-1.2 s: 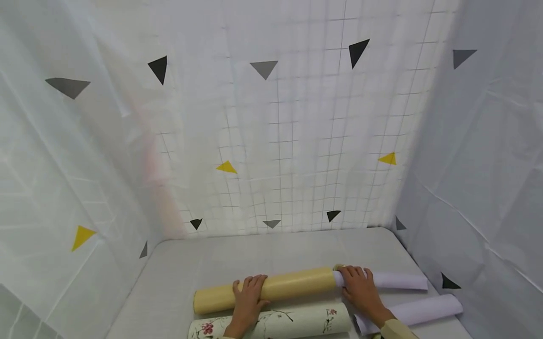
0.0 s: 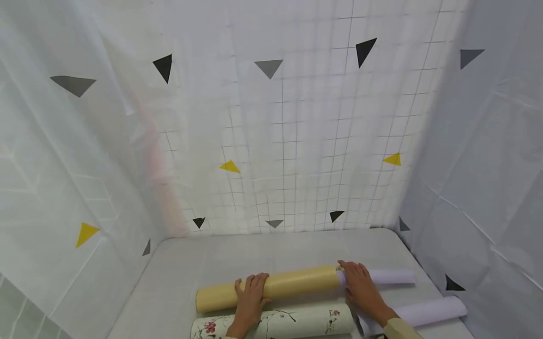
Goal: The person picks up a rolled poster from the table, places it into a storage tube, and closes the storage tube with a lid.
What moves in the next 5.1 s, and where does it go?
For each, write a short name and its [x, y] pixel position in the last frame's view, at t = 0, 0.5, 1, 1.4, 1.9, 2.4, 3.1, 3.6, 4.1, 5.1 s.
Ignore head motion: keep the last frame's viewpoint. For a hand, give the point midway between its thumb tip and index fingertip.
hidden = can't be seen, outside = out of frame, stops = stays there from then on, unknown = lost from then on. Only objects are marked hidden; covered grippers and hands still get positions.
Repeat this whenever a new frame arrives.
rolled white poster: [368, 277] [368, 277] [368, 278] [363, 279] [356, 278] [348, 277] [343, 274] [340, 275] [343, 276] [345, 277]
right hand: [349, 275] [373, 276] [375, 281] [370, 282] [362, 279] [353, 276] [348, 276] [345, 275] [360, 271] [365, 275]

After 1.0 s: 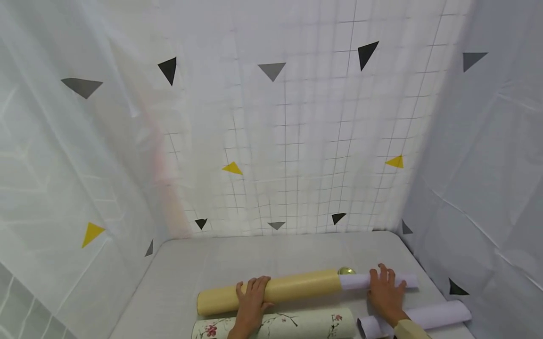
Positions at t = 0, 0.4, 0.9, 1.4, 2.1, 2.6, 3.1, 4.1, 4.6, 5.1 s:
rolled white poster: [370, 281] [365, 282] [358, 281] [350, 279] [345, 277] stops
right hand: [377, 284] [372, 285] [364, 282] [356, 279] [350, 278] [347, 278] [362, 274] [367, 278] [361, 278] [358, 279]

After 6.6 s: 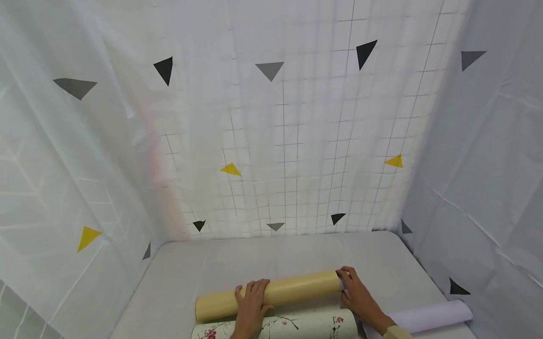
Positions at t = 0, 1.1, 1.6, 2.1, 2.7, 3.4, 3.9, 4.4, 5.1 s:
round gold lid: [345, 272] [345, 272] [350, 275] [345, 275] [346, 277] stops
right hand: [344, 281] [342, 281] [342, 282] [351, 280] [354, 280] [352, 280] [356, 282] [352, 281] [351, 272]

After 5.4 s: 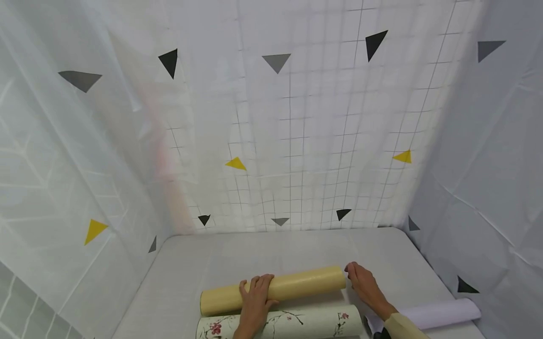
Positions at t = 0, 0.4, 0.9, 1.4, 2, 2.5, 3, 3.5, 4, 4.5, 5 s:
right hand: [353, 268] [348, 269] [345, 269] [343, 265] [338, 267] stops

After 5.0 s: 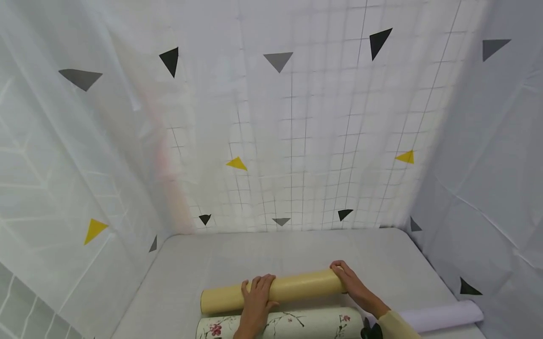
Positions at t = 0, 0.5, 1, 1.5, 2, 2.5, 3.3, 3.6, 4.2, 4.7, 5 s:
left hand: [283, 292] [283, 293] [283, 293] [284, 293] [283, 293] [283, 293] [285, 297] [284, 299] [292, 305] [301, 322] [300, 324]

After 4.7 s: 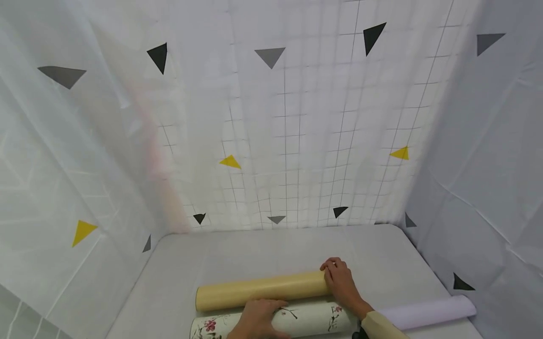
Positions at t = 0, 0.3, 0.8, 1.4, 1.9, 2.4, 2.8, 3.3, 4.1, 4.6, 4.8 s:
rolled white poster: [419, 314] [419, 314] [419, 314] [419, 314] [420, 316] [411, 310] [408, 309] [401, 306] [394, 306] stops
right hand: [329, 269] [329, 270] [347, 268] [371, 299] [381, 319] [366, 306] [359, 302] [355, 301] [349, 296] [368, 304] [371, 305]

